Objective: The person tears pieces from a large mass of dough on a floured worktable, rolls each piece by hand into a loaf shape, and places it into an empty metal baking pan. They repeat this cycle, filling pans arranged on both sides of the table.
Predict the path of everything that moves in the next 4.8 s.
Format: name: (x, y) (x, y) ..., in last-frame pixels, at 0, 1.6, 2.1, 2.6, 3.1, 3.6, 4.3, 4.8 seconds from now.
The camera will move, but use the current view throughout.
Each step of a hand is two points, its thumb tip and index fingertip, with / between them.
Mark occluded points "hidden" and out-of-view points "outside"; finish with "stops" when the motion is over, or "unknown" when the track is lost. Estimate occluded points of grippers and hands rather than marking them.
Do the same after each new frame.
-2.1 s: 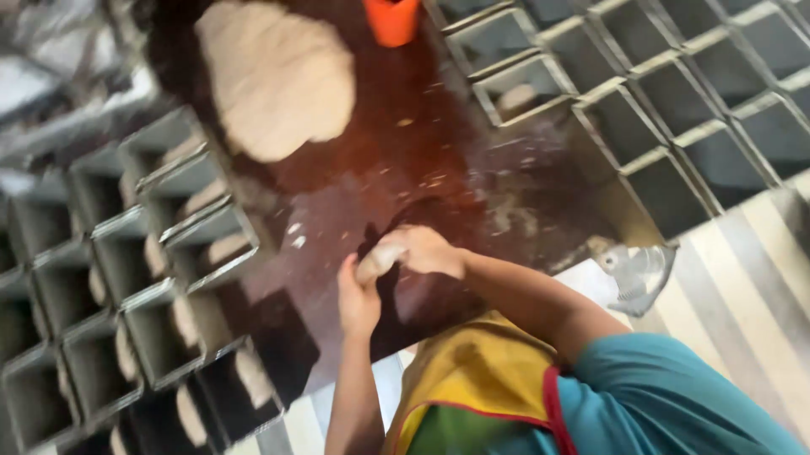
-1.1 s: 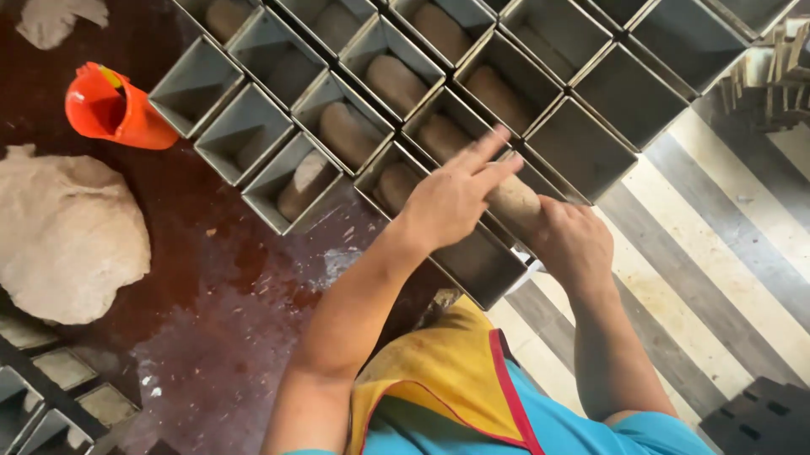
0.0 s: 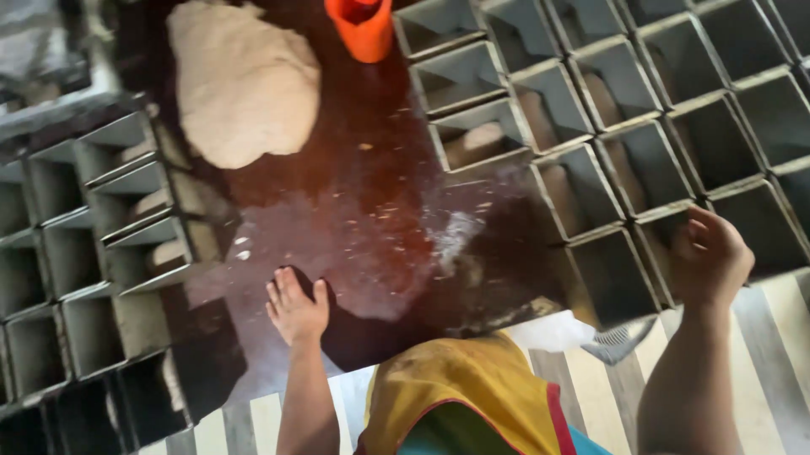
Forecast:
small dough piece: hidden hidden hidden hidden (395, 161) (425, 166) (387, 301) (391, 301)
left hand: (320, 282)/(283, 268) (334, 325)/(298, 315) (322, 328)/(286, 319) (318, 314)/(280, 304) (306, 303)/(267, 295) (304, 297)/(264, 286) (320, 299)/(281, 286) (382, 319)/(360, 300)

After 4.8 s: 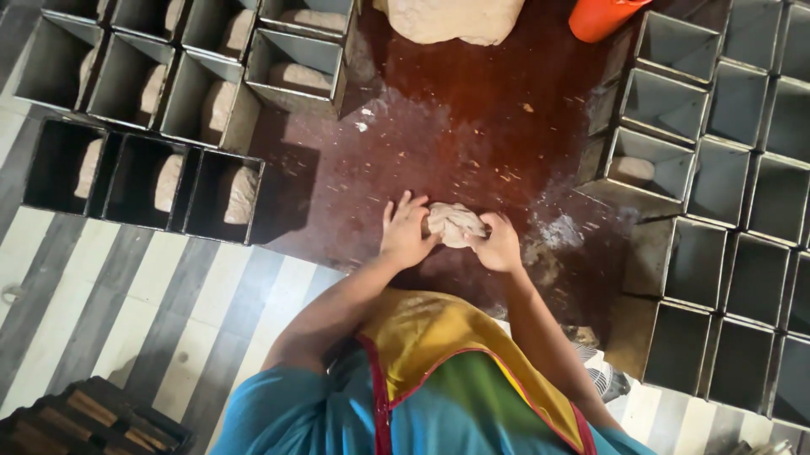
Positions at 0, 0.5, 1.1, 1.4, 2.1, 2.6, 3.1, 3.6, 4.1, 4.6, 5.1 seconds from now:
small dough piece: (454, 225) (435, 211) (416, 221) (425, 214) (446, 207) (434, 225) (423, 230) (431, 231) (435, 211) (440, 212) (437, 230)
left hand: (439, 236)/(427, 209) (385, 214)/(404, 210) (438, 196)/(423, 162) (453, 172)/(421, 145) (536, 224)/(540, 189) (461, 179)/(443, 144) (411, 175)/(405, 160) (407, 231)/(396, 221) (467, 221)/(456, 180) (474, 229)/(471, 179) (428, 207)/(422, 172)
right hand: (470, 238)/(478, 224) (477, 235)/(462, 227) (451, 241)/(452, 215) (474, 243)/(484, 231) (531, 242)/(534, 233) (509, 241)/(519, 241) (451, 242)/(461, 227) (437, 257)/(441, 229) (432, 180)/(437, 183) (429, 190)/(428, 185) (445, 215)/(457, 175)

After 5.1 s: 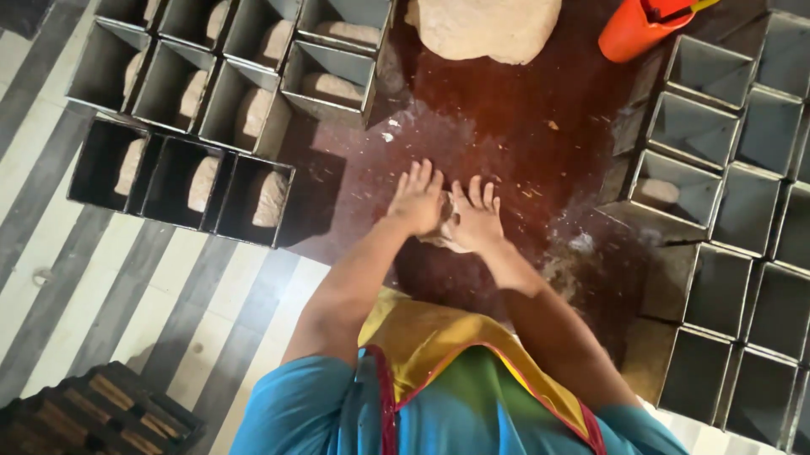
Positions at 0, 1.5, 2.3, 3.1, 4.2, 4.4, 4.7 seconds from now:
small dough piece: (445, 227) (452, 235) (453, 233) (443, 244) (437, 188) (442, 199) (465, 215)
left hand: (438, 203)/(436, 167) (436, 285)/(447, 238) (452, 230)/(458, 203) (441, 223)/(444, 197) (447, 183)/(446, 154) (438, 229)/(443, 188) (433, 219)/(432, 176)
right hand: (455, 213)/(472, 174) (440, 274)/(456, 238) (457, 228)/(469, 204) (436, 267)/(455, 229) (449, 181)/(460, 161) (466, 222)/(472, 195) (493, 246)/(507, 210)

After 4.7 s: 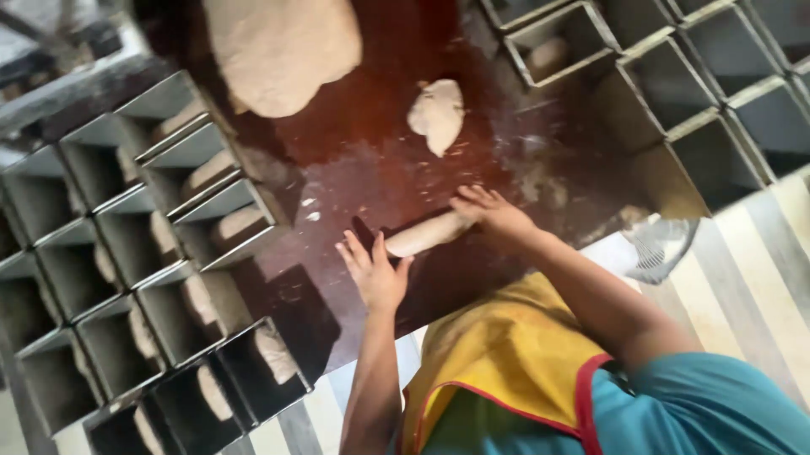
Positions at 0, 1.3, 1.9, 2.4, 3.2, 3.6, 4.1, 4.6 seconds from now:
small dough piece: (429, 234) (652, 154) hidden hidden hidden hidden hidden hidden
small dough piece: (437, 115) (437, 115) (437, 115) (421, 138) (444, 234) (431, 215) (431, 216) (431, 229)
left hand: (409, 259)/(377, 231) (584, 138)/(582, 116) (362, 262)/(330, 256) (380, 279)/(337, 269) (428, 256)/(411, 225) (384, 240)/(369, 235) (471, 236)/(442, 204) (452, 196)/(421, 176)
right hand: (471, 236)/(455, 201) (668, 163)/(654, 143) (604, 97)/(605, 92) (415, 135)/(423, 120) (461, 204)/(439, 193) (470, 191)/(466, 188) (456, 196)/(440, 189) (415, 214)/(409, 204)

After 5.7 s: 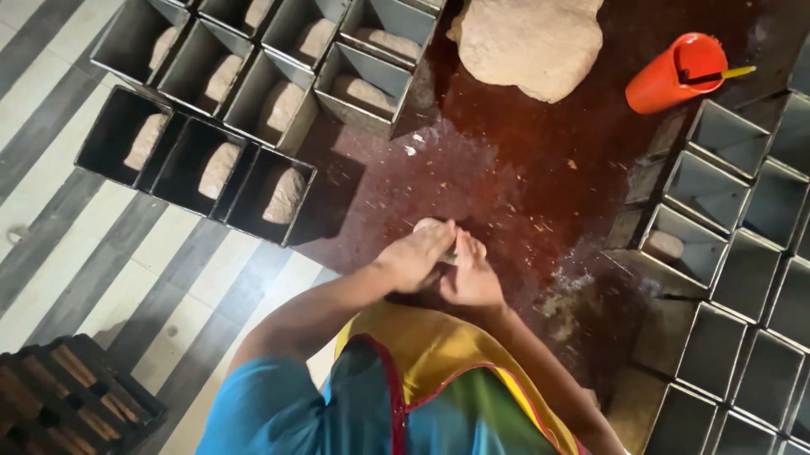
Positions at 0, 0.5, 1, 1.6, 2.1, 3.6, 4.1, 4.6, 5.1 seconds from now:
small dough piece: (448, 244) (451, 230) (446, 233) (455, 240) (447, 247) (449, 253) (440, 247) (447, 221) (441, 187)
left hand: (442, 268)/(450, 235) (450, 215)/(452, 199) (441, 262)/(423, 208) (454, 241)/(447, 216) (426, 298)/(445, 246) (440, 254)/(441, 235) (447, 264)/(449, 234) (455, 245)/(459, 217) (470, 185)/(469, 153)
right hand: (450, 272)/(462, 234) (468, 216)/(465, 199) (439, 259)/(470, 225) (465, 213)/(468, 207) (438, 280)/(452, 247) (471, 225)/(470, 217) (436, 263)/(457, 230) (446, 247)/(464, 220) (465, 190)/(485, 169)

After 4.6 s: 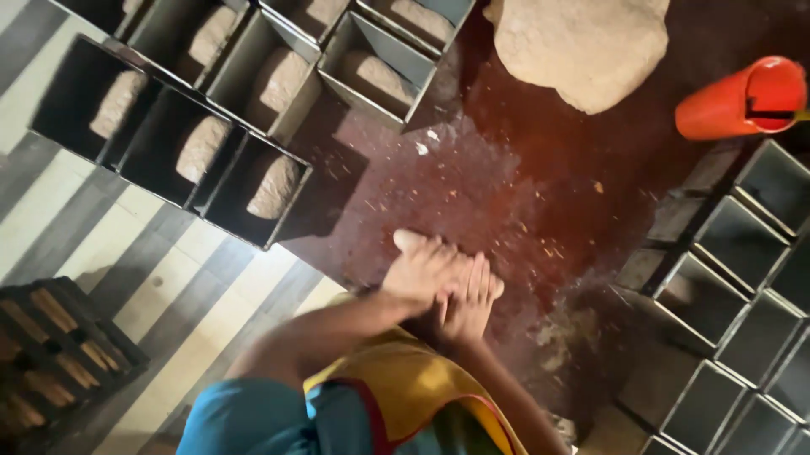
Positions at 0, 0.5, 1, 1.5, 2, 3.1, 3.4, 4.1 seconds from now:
small dough piece: (448, 264) (448, 220) (451, 249) (553, 365) outside outside hidden hidden
left hand: (453, 280)/(462, 250) (478, 217)/(481, 182) (415, 244)/(420, 210) (520, 355)/(557, 337) outside (422, 257)/(411, 221) (425, 258)/(418, 218) (417, 282)/(412, 240)
right hand: (443, 283)/(466, 256) (472, 222)/(496, 200) (467, 275)/(486, 241) (565, 400)/(585, 381) outside outside (674, 451)/(681, 448) (505, 344)/(528, 322)

